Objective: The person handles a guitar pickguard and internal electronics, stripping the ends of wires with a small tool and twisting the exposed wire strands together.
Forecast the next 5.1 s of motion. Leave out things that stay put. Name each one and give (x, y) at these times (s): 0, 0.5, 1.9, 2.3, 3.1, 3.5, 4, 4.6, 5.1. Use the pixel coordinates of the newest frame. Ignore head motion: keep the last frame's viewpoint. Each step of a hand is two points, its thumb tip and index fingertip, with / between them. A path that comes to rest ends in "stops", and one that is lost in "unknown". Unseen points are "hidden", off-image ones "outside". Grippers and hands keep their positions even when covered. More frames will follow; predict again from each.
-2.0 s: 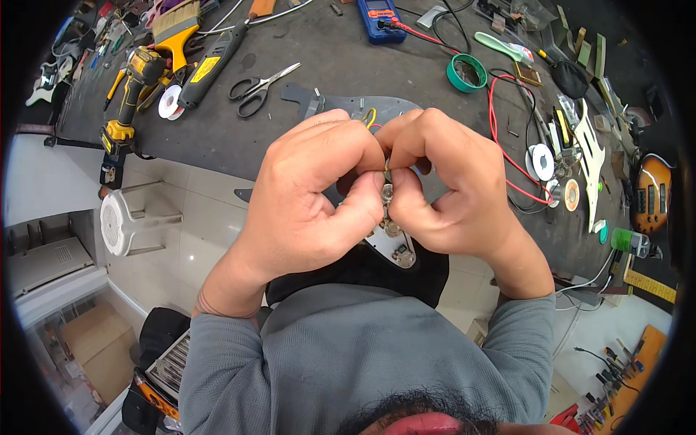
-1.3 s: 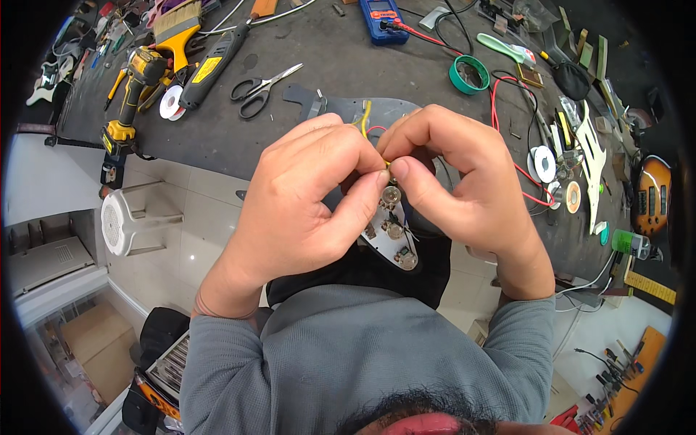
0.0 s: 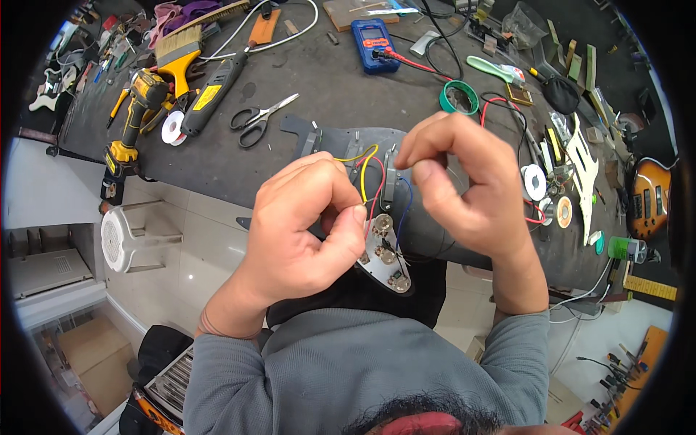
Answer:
yellow pickup wire: (365, 163) (373, 169) (377, 171) (391, 208) (369, 155) (370, 189) (372, 158) (379, 164) (378, 169)
left hand: (352, 214)/(343, 215) (356, 217)/(358, 207) (367, 193)/(371, 185) (375, 205)/(386, 193) (355, 178)/(362, 175) (364, 184)/(365, 182) (355, 190)/(364, 179) (361, 186)/(375, 178) (379, 180)/(383, 171)
right hand: (420, 171)/(417, 157) (389, 207)/(394, 192) (392, 204)/(396, 188) (401, 203)/(411, 195) (405, 160)/(407, 157) (379, 182)/(386, 169) (385, 193)/(394, 187) (385, 180)/(388, 176) (394, 175)/(398, 175)

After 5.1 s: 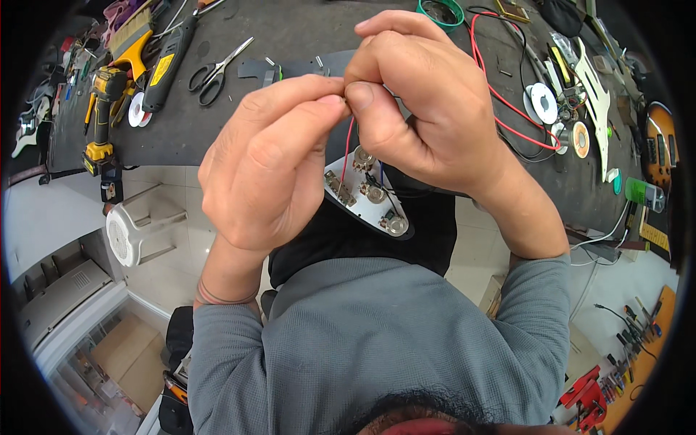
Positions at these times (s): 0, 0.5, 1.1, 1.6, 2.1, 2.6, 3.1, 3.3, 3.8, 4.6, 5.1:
yellow pickup wire: (334, 88) (332, 94) (351, 117) (352, 104) (357, 102) (343, 130) (343, 135) (349, 119) (344, 107) (348, 115) (334, 107)
left hand: (338, 101)/(334, 86) (308, 92)/(305, 81) (320, 94)/(322, 77) (330, 82)/(335, 74) (312, 77)/(310, 65) (303, 82)/(313, 72) (319, 81)/(323, 75) (325, 67)/(327, 60) (296, 68)/(293, 63) (312, 68)/(316, 60) (308, 82)/(305, 80)
right hand: (357, 92)/(362, 91) (341, 72)/(335, 61) (345, 80)/(361, 79) (364, 74)/(368, 77) (360, 47)/(358, 40) (347, 98)/(342, 82) (353, 74)/(367, 77) (356, 71)/(363, 73) (375, 26)/(375, 23) (347, 74)/(355, 69) (341, 90)/(350, 84)

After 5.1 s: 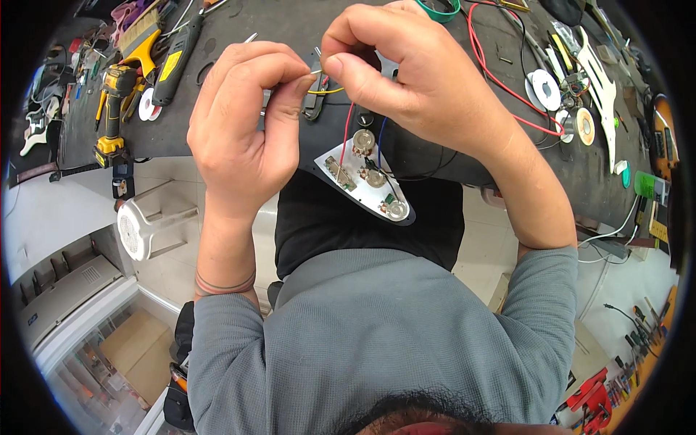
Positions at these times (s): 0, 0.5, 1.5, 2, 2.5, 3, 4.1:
black-handled scissors: (234, 52) (234, 52) (234, 52) (222, 61) (193, 59) (300, 103) (321, 98)
left hand: (305, 70)/(300, 66) (295, 82)/(293, 68) (141, 86)/(140, 83) (207, 69)/(206, 51) (193, 85)/(194, 64) (328, 144)/(296, 79) (327, 136)/(323, 81)
right hand: (335, 74)/(344, 69) (337, 72)/(347, 68) (350, 51)/(355, 44) (349, 45)/(352, 39) (343, 37)/(344, 35) (343, 52)/(346, 46) (340, 72)/(347, 63)

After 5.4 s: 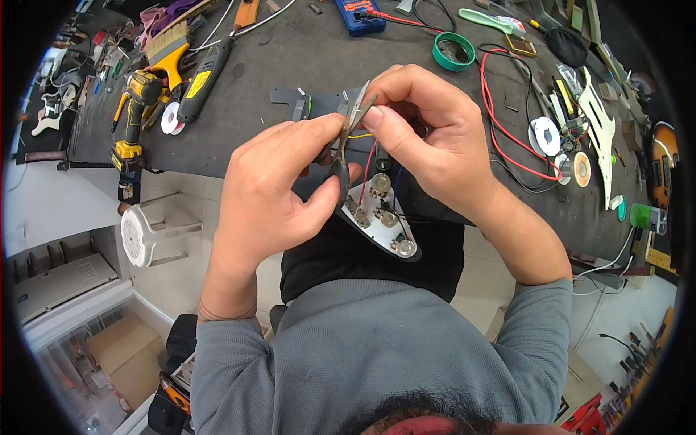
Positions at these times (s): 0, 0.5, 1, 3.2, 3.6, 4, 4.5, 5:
yellow pickup wire: (361, 136) (359, 138) (360, 138) (344, 127) (340, 128) (338, 129) (335, 129) (348, 95)
black-handled scissors: (344, 141) (342, 142) (339, 143) (233, 84) stops
left hand: (339, 171)/(347, 118) (335, 168)/(346, 116) (330, 176)/(340, 127) (246, 130)/(239, 124) (345, 177)/(335, 148) (335, 158)/(336, 147) (332, 155)/(330, 151) (294, 145)/(287, 144)
right hand: (367, 116)/(367, 110) (367, 119)/(365, 112) (370, 116)/(366, 109) (381, 150)/(373, 143) (366, 150)/(357, 141) (361, 152)/(357, 137) (364, 151)/(361, 136) (385, 99)/(376, 87)

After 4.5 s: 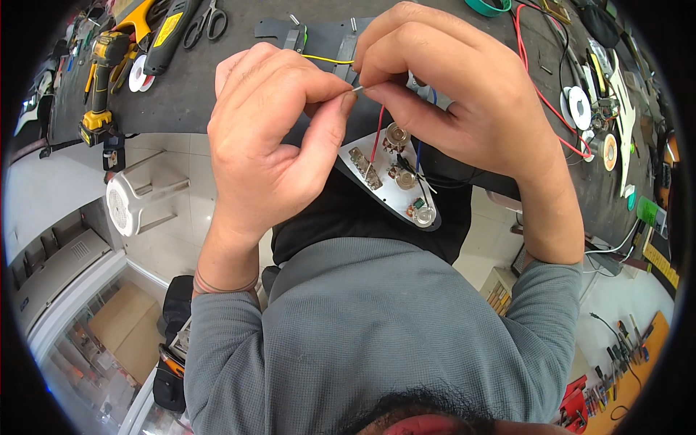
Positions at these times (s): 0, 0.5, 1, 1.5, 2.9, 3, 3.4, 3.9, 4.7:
yellow pickup wire: (339, 62) (358, 20) (348, 25) (353, 33) (353, 33) (353, 33) (353, 33) (353, 33) (370, 49)
black guitar pickguard with electronics: (359, 120) (359, 120) (359, 120) (359, 120) (339, 119) (340, 118) (341, 117) (341, 118) (347, 116)
left hand: (333, 96)/(332, 91) (282, 86)/(273, 85) (268, 86)/(260, 88) (349, 198)/(350, 179) (371, 189)/(369, 171) (371, 189)/(369, 171) (370, 189)/(367, 169) (371, 189)/(369, 166) (363, 191)/(362, 177)
right hand: (379, 92)/(377, 71) (408, 29)/(401, 10) (412, 26)/(403, 14) (412, 22)/(404, 12) (413, 31)/(398, 20) (414, 33)/(397, 21) (434, 11)/outside (414, 13)/outside (417, 47)/(403, 44)

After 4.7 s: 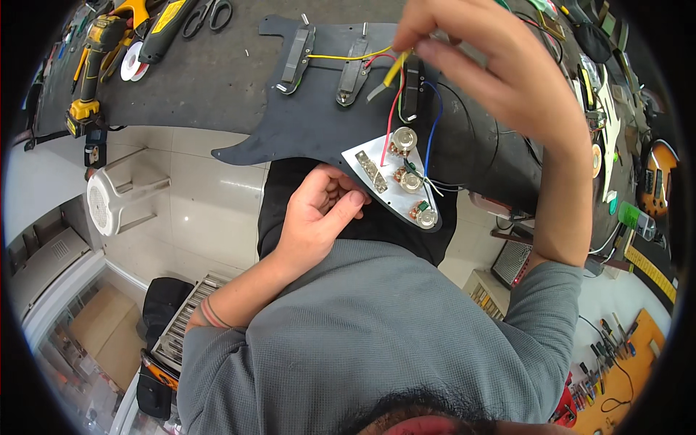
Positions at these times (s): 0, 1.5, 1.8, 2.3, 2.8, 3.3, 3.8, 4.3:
yellow pickup wire: (381, 52) (405, 75) (406, 75) (411, 76) (413, 71) (413, 71) (389, 68) (394, 67)
black guitar pickguard with electronics: (347, 117) (343, 123) (342, 122) (343, 123) (352, 118) (354, 109) (352, 106) (359, 102)
left hand: (357, 193)/(356, 179) (358, 194)/(365, 185) (356, 193)/(364, 185) (359, 205)/(362, 198) (317, 163)/(340, 148) (349, 144)/(379, 135) (338, 152)/(371, 140) (335, 154)/(384, 134)
right hand: (429, 55)/(416, 51) (446, 137)/(430, 127) (445, 137)/(430, 127) (447, 127)/(434, 118) (450, 105)/(440, 98) (446, 115)/(435, 105) (426, 128)/(399, 115) (430, 137)/(414, 129)

